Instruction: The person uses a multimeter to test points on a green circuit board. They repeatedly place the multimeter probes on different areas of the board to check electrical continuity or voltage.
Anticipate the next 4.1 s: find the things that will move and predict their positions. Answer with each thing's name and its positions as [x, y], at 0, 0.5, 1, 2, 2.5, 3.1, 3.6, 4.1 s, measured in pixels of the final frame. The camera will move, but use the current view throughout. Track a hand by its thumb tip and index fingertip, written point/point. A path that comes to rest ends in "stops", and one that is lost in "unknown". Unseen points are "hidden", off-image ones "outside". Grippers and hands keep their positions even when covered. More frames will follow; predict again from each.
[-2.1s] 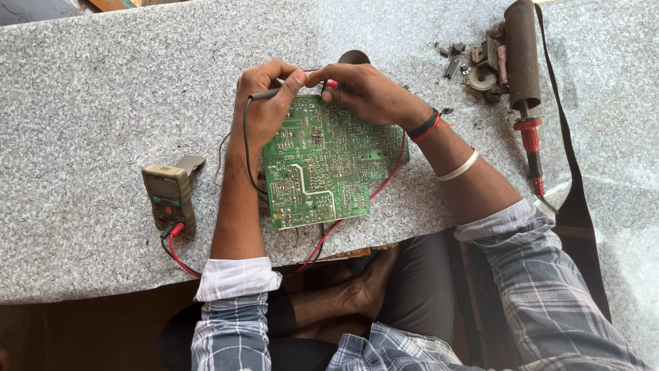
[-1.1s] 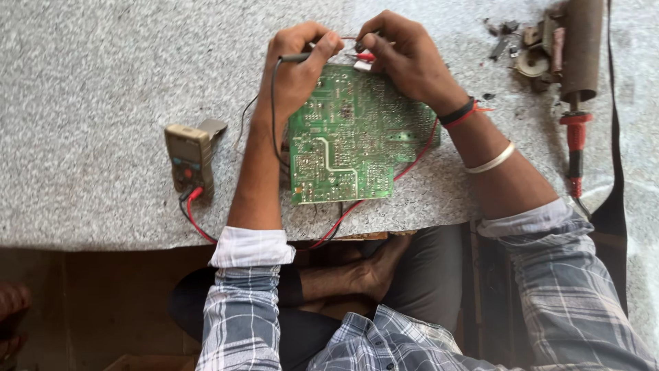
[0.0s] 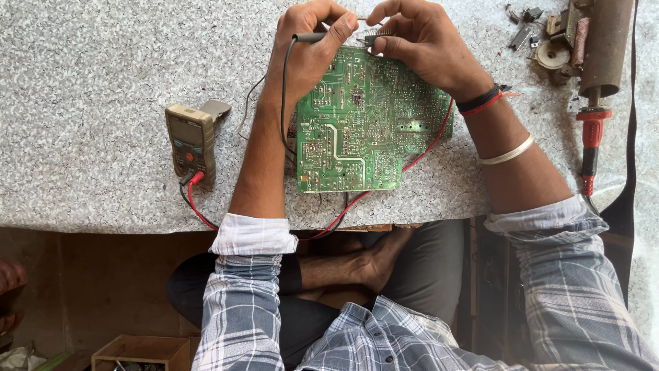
black multimeter probe: [311, 37] [307, 37] [303, 36] [297, 37] stops
left hand: [355, 20]/[352, 26] [351, 19]/[350, 25] [346, 16]/[346, 27] [340, 16]/[340, 27] [338, 16]/[338, 27] [340, 17]/[340, 27] [337, 13]/[337, 25] [336, 12]/[335, 25]
right hand: [375, 46]/[370, 28] [368, 49]/[369, 38] [367, 51]/[368, 40] [367, 56]/[367, 52] [362, 47]/[364, 38] [369, 56]/[371, 48] [362, 59]/[365, 49] [362, 61]/[362, 49]

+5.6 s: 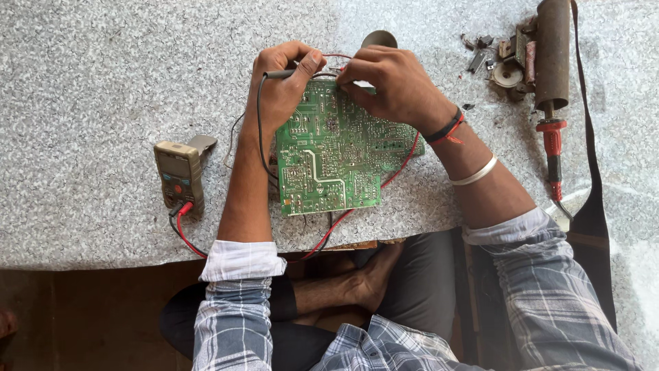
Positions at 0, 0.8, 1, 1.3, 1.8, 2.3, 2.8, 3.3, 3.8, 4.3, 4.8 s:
black multimeter probe: [281, 74] [282, 75] [282, 74] [281, 74] [276, 76] [273, 81] [272, 86] [268, 86] [274, 85] [280, 84] [287, 84]
left hand: [319, 54]/[320, 65] [320, 53]/[321, 62] [318, 52]/[319, 63] [318, 54]/[319, 64] [315, 56]/[316, 63] [313, 58]/[316, 64] [314, 71]/[314, 70] [313, 73]/[312, 70] [317, 72]/[315, 71] [321, 77]/[320, 70] [326, 83]/[320, 73]
right hand: [344, 90]/[346, 84] [344, 89]/[342, 83] [342, 93]/[339, 87] [338, 93]/[336, 89] [334, 91]/[334, 86] [333, 74]/[328, 64] [330, 79]/[330, 69] [326, 78]/[323, 66] [330, 78]/[329, 71] [332, 75]/[331, 66] [332, 82]/[329, 71]

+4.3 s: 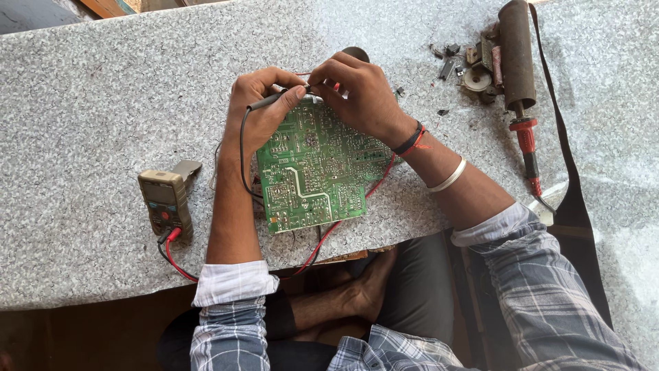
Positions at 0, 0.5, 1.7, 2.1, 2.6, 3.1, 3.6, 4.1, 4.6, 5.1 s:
right hand: [314, 88]/[312, 79] [315, 95]/[312, 85] [313, 95]/[309, 82] [312, 97]/[308, 82] [311, 96]/[308, 82] [313, 97]/[310, 82] [319, 106]/[305, 82] [304, 113]/[301, 84] [308, 107]/[313, 94] [307, 115]/[308, 96]

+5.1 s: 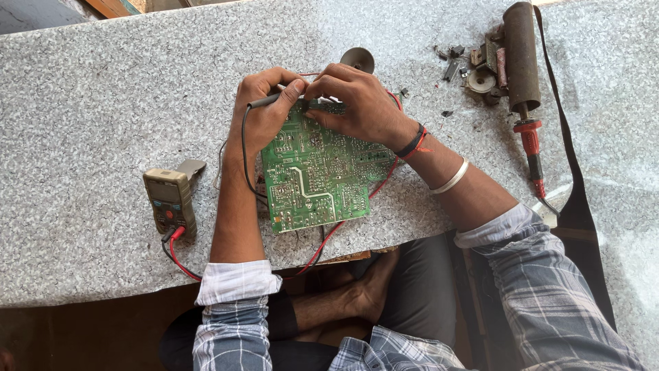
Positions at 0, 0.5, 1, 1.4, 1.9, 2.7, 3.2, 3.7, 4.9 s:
right hand: [311, 117]/[312, 98] [317, 123]/[317, 109] [316, 121]/[307, 104] [316, 121]/[310, 106] [315, 121]/[308, 109] [312, 118]/[305, 106] [306, 120]/[299, 106] [307, 118]/[302, 106] [307, 111]/[302, 98]

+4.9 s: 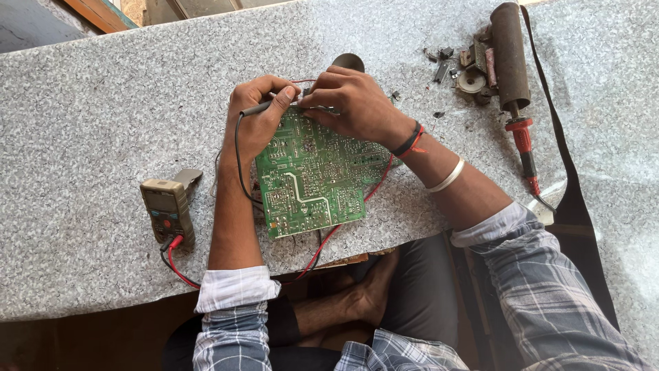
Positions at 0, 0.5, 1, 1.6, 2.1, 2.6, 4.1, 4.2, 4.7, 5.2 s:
right hand: [307, 119]/[301, 106] [306, 117]/[301, 104] [309, 117]/[306, 107] [309, 119]/[304, 109] [308, 119]/[304, 108] [315, 114]/[302, 103] [305, 109]/[297, 99] [305, 110]/[299, 99] [305, 108]/[298, 95] [307, 102]/[305, 91]

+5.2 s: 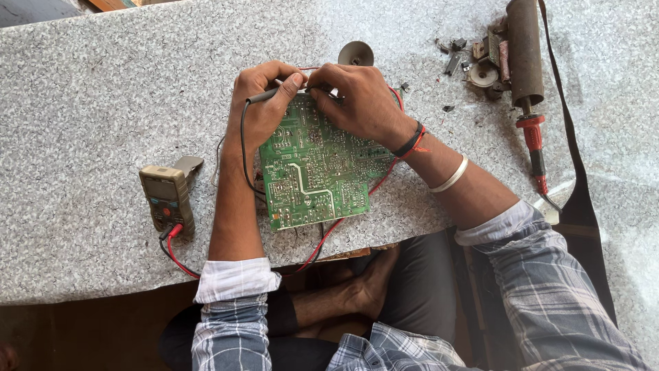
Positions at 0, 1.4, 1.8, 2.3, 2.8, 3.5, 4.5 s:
right hand: [314, 94]/[312, 83] [317, 81]/[322, 73] [316, 85]/[319, 76] stops

